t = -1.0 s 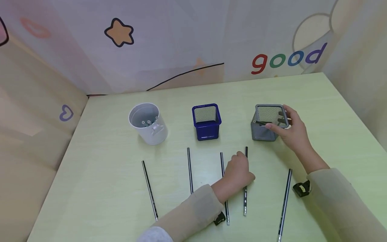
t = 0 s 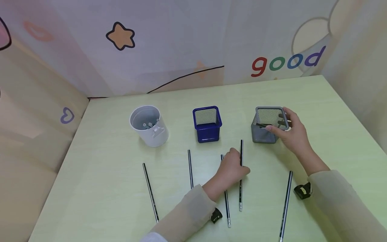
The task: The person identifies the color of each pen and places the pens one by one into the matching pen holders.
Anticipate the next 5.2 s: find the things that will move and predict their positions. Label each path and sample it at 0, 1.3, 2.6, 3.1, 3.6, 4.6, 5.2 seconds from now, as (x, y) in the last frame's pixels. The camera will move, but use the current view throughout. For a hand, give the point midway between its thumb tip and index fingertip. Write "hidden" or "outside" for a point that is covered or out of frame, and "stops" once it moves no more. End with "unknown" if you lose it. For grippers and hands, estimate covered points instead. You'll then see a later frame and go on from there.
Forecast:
black striped pencil: (241, 175) (240, 154) (239, 129) (241, 121) (248, 123) (255, 125) (261, 126)
left hand: (241, 161) (238, 146) (237, 129) (238, 122) (244, 123) (252, 125) (257, 126)

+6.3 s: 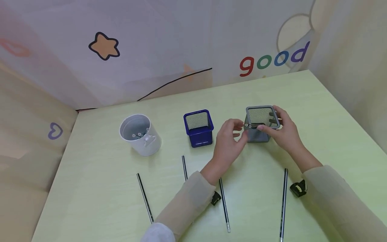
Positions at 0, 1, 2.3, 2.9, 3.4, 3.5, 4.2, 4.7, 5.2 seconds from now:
left hand: (243, 127) (216, 137) (145, 158) (146, 172) (147, 180) (147, 181) (149, 180) stops

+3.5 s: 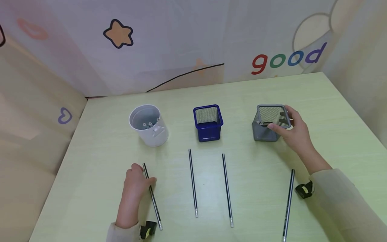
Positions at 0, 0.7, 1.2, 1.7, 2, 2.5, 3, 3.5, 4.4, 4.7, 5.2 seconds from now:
black striped pencil: (152, 196) (158, 193) (158, 192) (156, 191) (155, 190) (155, 189) (152, 185) (155, 184) (160, 172) (159, 167) (172, 157)
left hand: (153, 172) (154, 172) (154, 172) (156, 171) (155, 170) (155, 168) (149, 164) (153, 161) (157, 157) (155, 153) (167, 148)

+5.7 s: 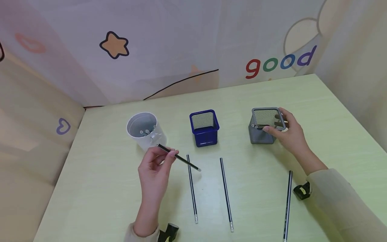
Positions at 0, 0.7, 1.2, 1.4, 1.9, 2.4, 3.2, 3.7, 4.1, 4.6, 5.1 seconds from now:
black striped pencil: (179, 157) (192, 145) (203, 141) (206, 141) (212, 135) (216, 132) (229, 128) (233, 127) (238, 126) (244, 124) (250, 124)
left hand: (176, 149) (189, 139) (199, 134) (203, 134) (209, 131) (212, 128) (221, 126) (225, 125) (229, 124) (237, 122) (244, 121)

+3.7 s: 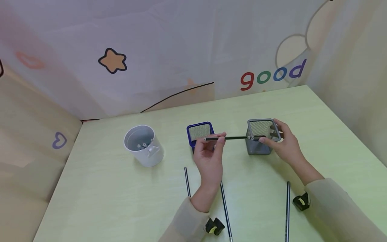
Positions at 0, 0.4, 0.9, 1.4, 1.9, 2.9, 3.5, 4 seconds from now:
black striped pencil: (229, 138) (234, 137) (240, 134) (246, 134) (250, 134) (255, 135) stops
left hand: (221, 136) (225, 135) (233, 133) (240, 132) (245, 131) (247, 133) (245, 134) (237, 137)

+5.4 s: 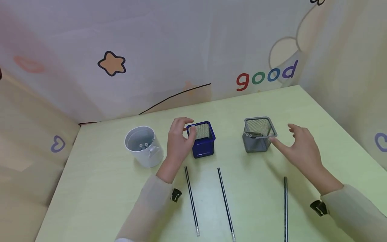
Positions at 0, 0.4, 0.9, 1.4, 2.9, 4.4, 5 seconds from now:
dark blue striped pencil: (286, 209) (286, 209) (286, 209) (287, 209) (290, 204) (274, 189) (261, 166)
left hand: (196, 125) (192, 124) (193, 130) (197, 132) stops
right hand: (277, 131) (280, 150) (286, 177) (286, 189) (282, 189) (273, 170) (266, 158)

